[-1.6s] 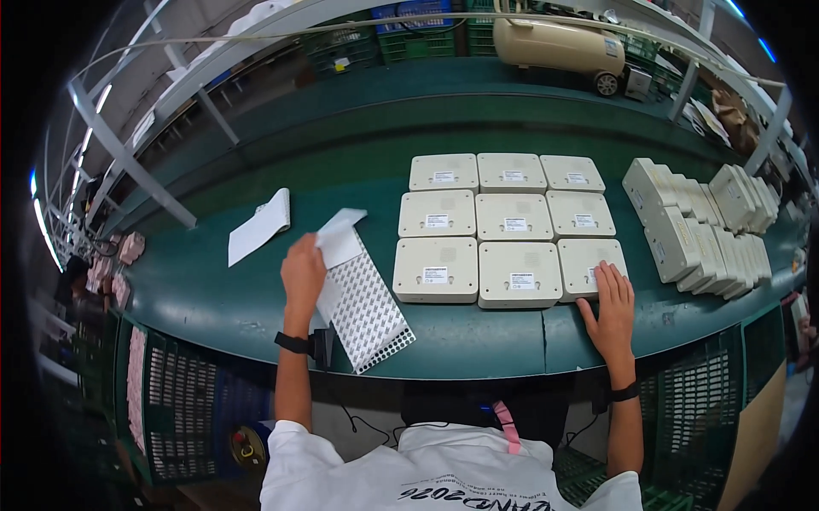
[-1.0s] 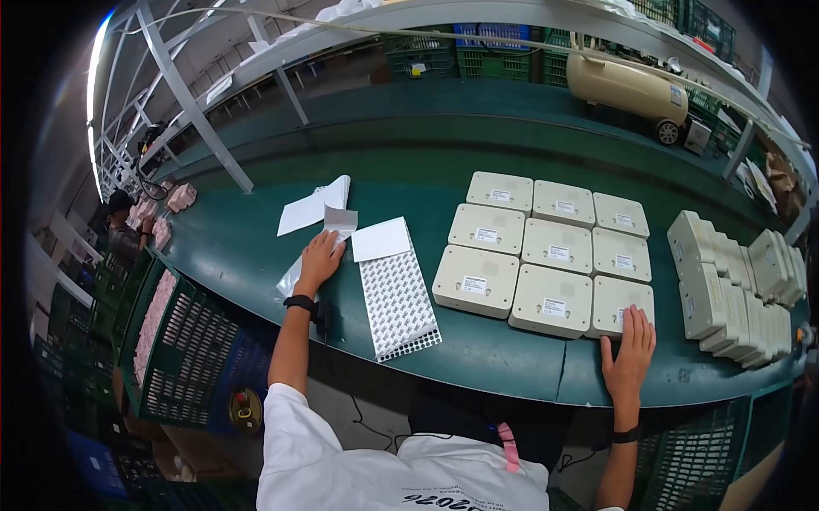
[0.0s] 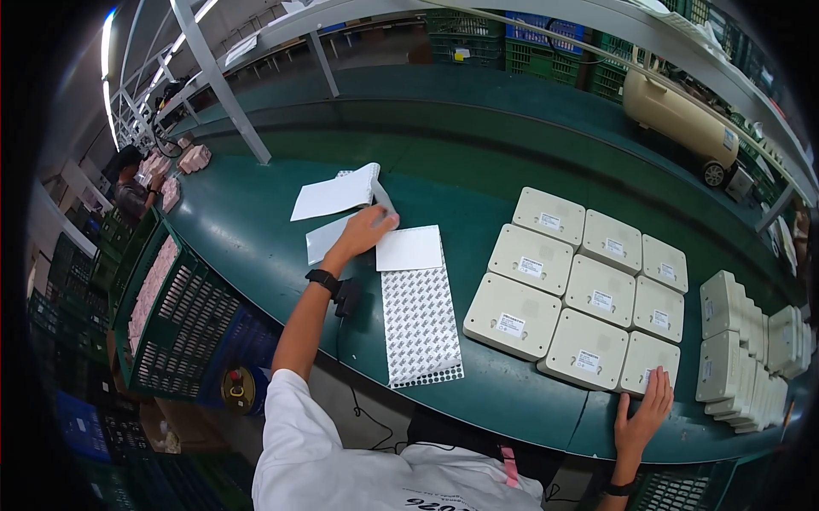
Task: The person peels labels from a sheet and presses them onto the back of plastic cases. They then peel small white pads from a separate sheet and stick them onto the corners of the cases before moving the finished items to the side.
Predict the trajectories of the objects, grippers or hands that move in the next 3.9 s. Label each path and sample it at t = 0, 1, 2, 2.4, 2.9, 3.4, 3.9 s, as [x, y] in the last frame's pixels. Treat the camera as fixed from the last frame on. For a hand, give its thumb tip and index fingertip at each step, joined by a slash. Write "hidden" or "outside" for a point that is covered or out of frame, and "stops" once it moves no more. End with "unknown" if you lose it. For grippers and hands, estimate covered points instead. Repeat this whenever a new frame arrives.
sheet of white adhesive pads: [418, 307] [417, 312] [513, 406] [521, 404] [519, 429] [504, 434] [492, 429]
left hand: [393, 217]/[390, 220] [386, 260]/[388, 241] [511, 383]/[512, 350] [534, 376]/[538, 357] [525, 405]/[528, 397] [506, 407]/[504, 405] [499, 403]/[483, 400]
right hand: [631, 397]/[656, 372] [629, 410]/[653, 387] [541, 408]/[543, 381] [563, 388]/[563, 373] [554, 417]/[562, 406] [528, 411]/[535, 397] [515, 403]/[517, 394]

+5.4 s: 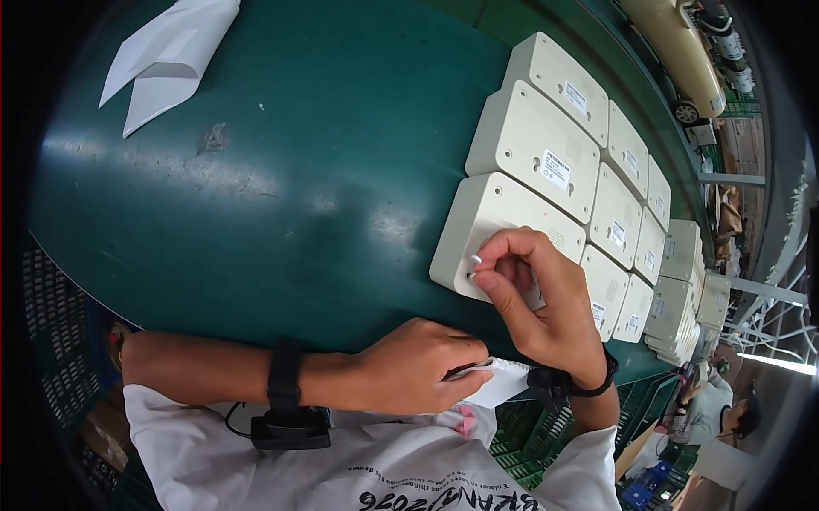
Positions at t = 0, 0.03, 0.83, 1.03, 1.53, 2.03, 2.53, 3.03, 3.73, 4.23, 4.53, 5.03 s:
sheet of white adhesive pads: [493, 382] [492, 382] [488, 386] [490, 384] [496, 384] [494, 384] [497, 381] [485, 375] [475, 374] [450, 384] [446, 381] [460, 367]
left hand: [486, 380]/[463, 373] [486, 380]/[463, 372] [486, 375]/[464, 370] [483, 378]/[463, 372] [485, 380]/[469, 370] [485, 380]/[475, 370] [484, 378]/[467, 368] [481, 364]/[453, 359] [456, 362]/[465, 336] [442, 331]/[438, 309] [435, 320]/[426, 302] [441, 337]/[443, 321]
right hand: [481, 277]/[490, 260] [480, 277]/[489, 261] [487, 295]/[486, 305] [502, 300]/[509, 299] [519, 193]/[514, 187] [511, 198]/[508, 184] [549, 262]/[543, 224] [511, 357]/[516, 341] [502, 357]/[523, 354] [474, 355]/[491, 350] [472, 351]/[488, 353] [561, 319]/[576, 314]

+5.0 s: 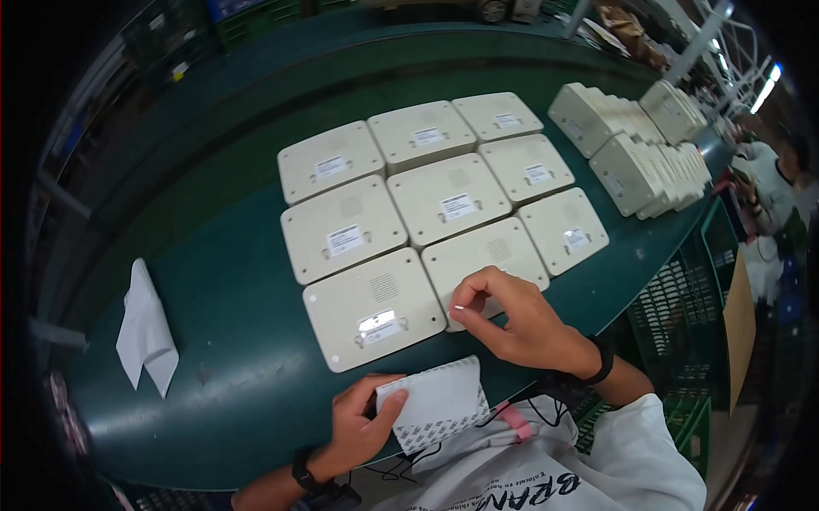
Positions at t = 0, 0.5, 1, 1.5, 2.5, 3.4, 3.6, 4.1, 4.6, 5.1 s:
sheet of white adhesive pads: [435, 404] [435, 404] [436, 405] [436, 405] [433, 404] [435, 405] [429, 409] [420, 414] [434, 407] [436, 407]
left hand: [398, 394]/[396, 381] [411, 397]/[409, 380] [410, 396]/[410, 380] [412, 396]/[412, 379] [416, 397]/[413, 378] [411, 397]/[410, 382] [409, 400]/[408, 386] [418, 406]/[414, 398] stops
right hand: [455, 321]/[462, 307] [451, 319]/[458, 306] [458, 326]/[452, 323] [472, 333]/[458, 330] [424, 257]/[422, 250] [443, 298]/[426, 270] [454, 387]/[439, 356] [440, 387]/[434, 381] [469, 336]/[474, 325] [477, 317]/[475, 311]

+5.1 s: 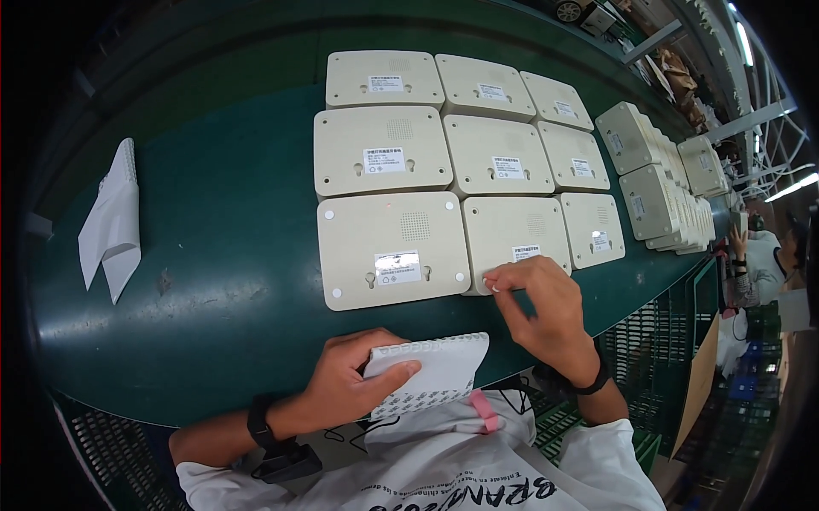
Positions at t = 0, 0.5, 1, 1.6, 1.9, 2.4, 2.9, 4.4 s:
left hand: [413, 369]/[409, 357] [415, 370]/[411, 355] [418, 372]/[413, 354] [417, 373]/[414, 357] [418, 380]/[416, 361] [411, 373]/[405, 367] [408, 372]/[401, 364] [437, 353]/[434, 332]
right hand: [498, 288]/[501, 281] [506, 272]/[506, 262] [484, 208]/[484, 207] [505, 240]/[492, 215] [462, 368]/[459, 344] [454, 357]/[457, 347] [543, 287]/[558, 272] [575, 286]/[573, 258]

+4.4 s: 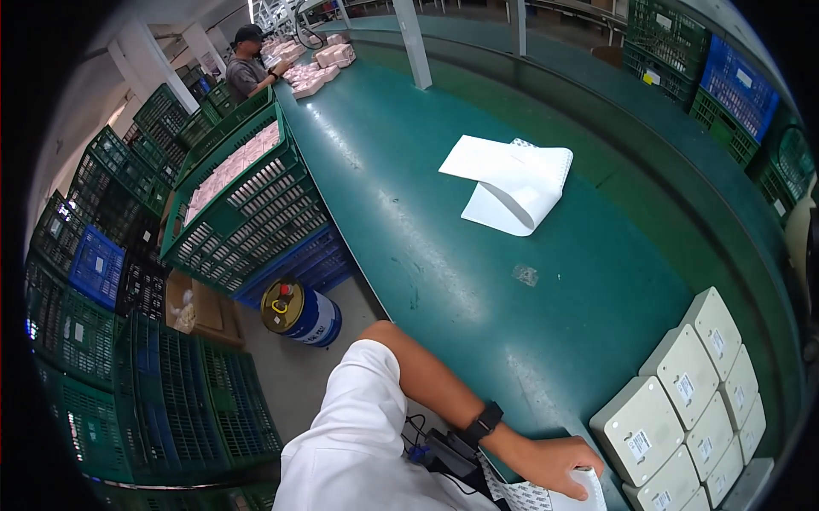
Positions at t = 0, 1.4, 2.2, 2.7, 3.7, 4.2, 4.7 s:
left hand: [578, 496]/[588, 485] [580, 491]/[597, 484] [562, 487]/[578, 478] stops
right hand: outside [595, 507]/[602, 503] [695, 495]/[702, 495] [687, 494]/[691, 495] [695, 497]/[696, 495] [683, 508]/[698, 493] outside/[699, 494]

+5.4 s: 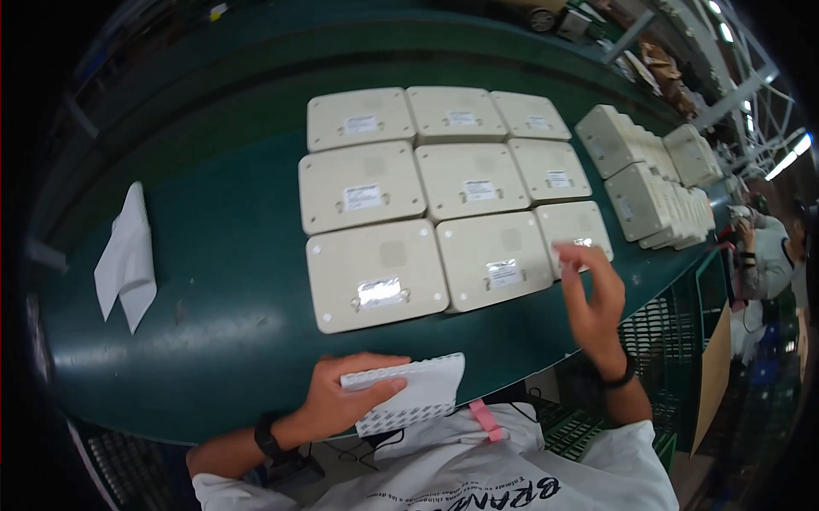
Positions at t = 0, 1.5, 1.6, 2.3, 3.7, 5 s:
right hand: [558, 283]/[550, 260] [581, 270]/[591, 266] [569, 269]/[580, 263] [569, 289]/[565, 278] [606, 272]/[610, 249] [508, 325]/[515, 313]

